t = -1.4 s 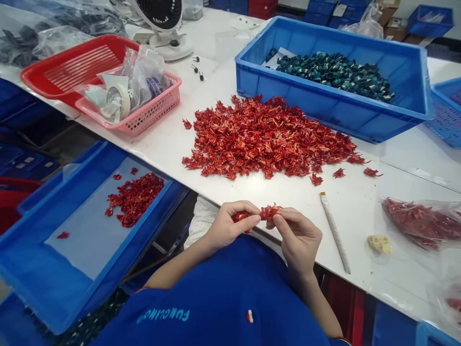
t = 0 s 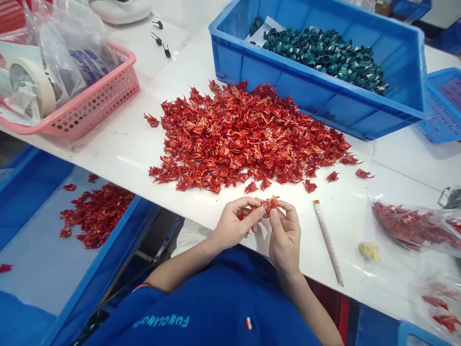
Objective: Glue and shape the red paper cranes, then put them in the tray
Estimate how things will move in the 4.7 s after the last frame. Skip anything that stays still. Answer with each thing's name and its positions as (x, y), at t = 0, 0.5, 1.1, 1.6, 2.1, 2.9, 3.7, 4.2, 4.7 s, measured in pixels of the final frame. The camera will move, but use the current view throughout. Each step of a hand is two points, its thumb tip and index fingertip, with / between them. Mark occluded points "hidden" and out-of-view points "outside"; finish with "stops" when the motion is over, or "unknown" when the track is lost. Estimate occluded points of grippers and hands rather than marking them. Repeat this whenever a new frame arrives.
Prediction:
white-handled brush: (328, 242) (328, 242) (328, 242) (328, 242) (328, 242) (328, 242) (328, 242) (325, 237) (303, 239)
bunch of red paper cranes: (243, 215) (248, 220) hidden hidden (77, 210) hidden hidden hidden hidden
red paper crane: (271, 205) (273, 211) (268, 221) (242, 226) hidden hidden hidden hidden hidden
red paper crane: hidden hidden hidden hidden (250, 189) (257, 206) (265, 205) stops
left hand: (272, 209)/(264, 212) (272, 214)/(263, 218) (265, 224)/(263, 229) (235, 229)/(240, 233) (94, 201)/(109, 206) (255, 210)/(250, 218) (268, 211)/(256, 218) (267, 212)/(259, 215) (263, 212)/(261, 216)
right hand: (273, 210)/(273, 205) (271, 218)/(275, 216) (270, 229)/(272, 226) (240, 234)/(255, 226) (249, 193)/(248, 187) (266, 201)/(258, 200) (265, 210)/(265, 210) (320, 225)/(321, 224) (293, 233)/(281, 222)

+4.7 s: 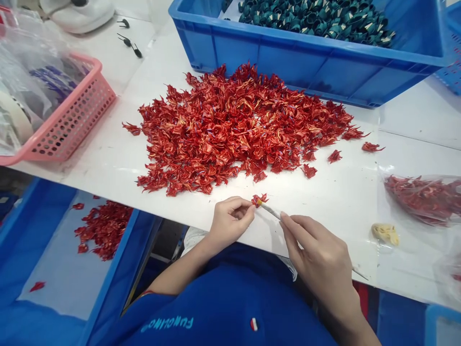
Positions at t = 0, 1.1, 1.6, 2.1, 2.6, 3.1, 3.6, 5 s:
white-handled brush: (303, 232) (300, 234) (333, 224) (330, 228) stops
red paper crane: (259, 200) (257, 198) (255, 199) (256, 207) (255, 211) (258, 217) (236, 200) (231, 216)
red paper crane: hidden hidden hidden hidden hidden hidden (256, 175) (255, 207)
left hand: (258, 207)/(256, 212) (255, 206)/(256, 212) (254, 203)/(250, 210) (256, 212)/(250, 219) (256, 214)/(247, 216) (259, 223)/(251, 227) (234, 202)/(229, 209) (254, 212)/(245, 218)
right hand: (290, 226)/(277, 217) (285, 223)/(274, 218) (322, 212)/(321, 211) (261, 213)/(261, 215) (258, 217)/(255, 216) (257, 224)/(272, 220) (253, 185)/(262, 173) (254, 212)/(257, 211)

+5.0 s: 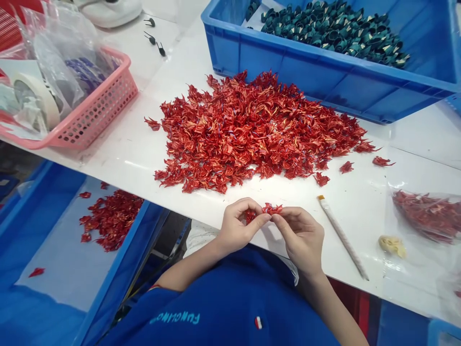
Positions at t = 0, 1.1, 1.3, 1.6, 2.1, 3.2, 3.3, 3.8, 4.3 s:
red paper crane: (272, 210) (242, 197) (235, 202) hidden hidden hidden hidden hidden hidden
red paper crane: hidden hidden hidden (257, 181) (265, 220) (271, 210) (273, 211) (266, 208) (239, 213)
bunch of red paper cranes: hidden hidden (222, 217) (223, 219) (242, 216) (247, 219) (248, 220) (241, 220) (231, 216)
left hand: (273, 214)/(262, 219) (238, 200)/(234, 206) (232, 201)/(226, 203) (234, 202)/(232, 202) (263, 220)/(255, 220) (271, 213)/(262, 221) (272, 214)/(262, 222) (264, 214)/(262, 217) (240, 205)/(235, 201)
right hand: (271, 214)/(274, 214) (252, 190)/(258, 178) (250, 182)/(254, 169) (260, 189)/(256, 179) (269, 220)/(257, 208) (272, 218)/(276, 217) (273, 218)/(277, 218) (265, 212)/(285, 212) (258, 175)/(266, 173)

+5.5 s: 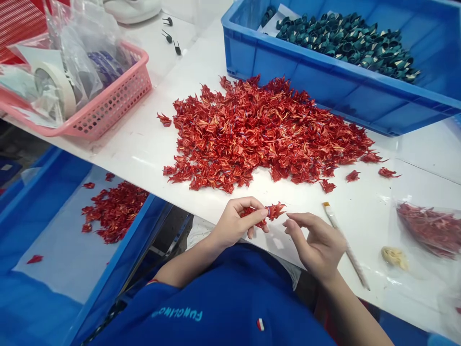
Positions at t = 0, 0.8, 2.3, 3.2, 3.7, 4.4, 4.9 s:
white-handled brush: (347, 247) (347, 247) (359, 270) (350, 262) (367, 257) (362, 249) (351, 236)
bunch of red paper cranes: (252, 215) (252, 220) (254, 213) (255, 214) (261, 218) (263, 230) (268, 231)
red paper crane: (274, 210) (281, 215) (277, 207) (276, 208) (279, 209) (285, 214) (290, 216)
left hand: (274, 211)/(265, 218) (276, 215)/(271, 222) (276, 212)/(270, 217) (272, 211)/(271, 219) (278, 209)/(270, 217) (279, 217)/(277, 223) (290, 218)/(277, 222)
right hand: (287, 219)/(286, 219) (282, 221)/(284, 221) (343, 228)/(333, 217) (290, 226)/(286, 220) (318, 228)/(318, 222) (374, 242)/(372, 222) (347, 233)/(365, 219)

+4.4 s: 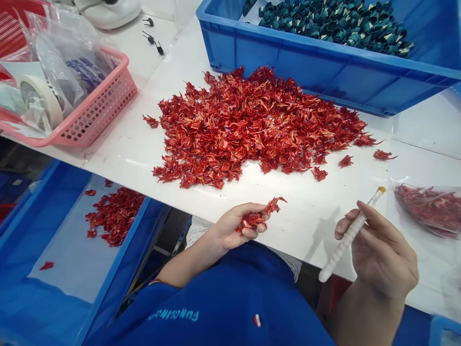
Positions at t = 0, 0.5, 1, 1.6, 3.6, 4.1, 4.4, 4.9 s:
white-handled brush: (352, 234) (346, 222) (344, 230) stops
red paper crane: (273, 205) (277, 206) (288, 223) (287, 226) hidden hidden hidden hidden
left hand: (267, 208)/(265, 214) (275, 208)/(265, 213) (290, 226)/(276, 233) (287, 234)/(280, 227) unknown
right hand: (364, 226)/(361, 205) (341, 219)/(358, 204) (294, 227)/(287, 211) (292, 227)/(286, 218) unknown

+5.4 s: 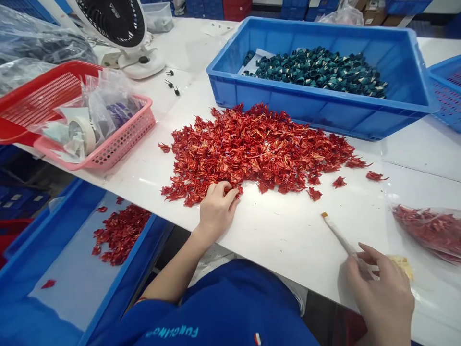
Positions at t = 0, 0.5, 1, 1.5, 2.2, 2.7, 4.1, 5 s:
white-handled brush: (349, 248) (354, 258) stops
red paper crane: (235, 191) (241, 207) (265, 232) (274, 245) (275, 243) (273, 239) (259, 219) hidden
red paper crane: hidden hidden (314, 195) (314, 195) (314, 195) (314, 195) (314, 195) (276, 222)
left hand: (237, 196)/(238, 192) (247, 209)/(243, 207) (269, 229)/(267, 225) (269, 225)/(276, 233) (271, 237)/(281, 237) (272, 241)/(266, 246) (260, 222)/(250, 228) (270, 222)/(265, 230)
right hand: (353, 257)/(356, 246) (305, 239)/(305, 236) (267, 241)/(267, 228) (265, 246)/(278, 251) (278, 248)/(278, 249) (274, 248)/(277, 247) (303, 204)/(312, 200) (276, 229)/(278, 223)

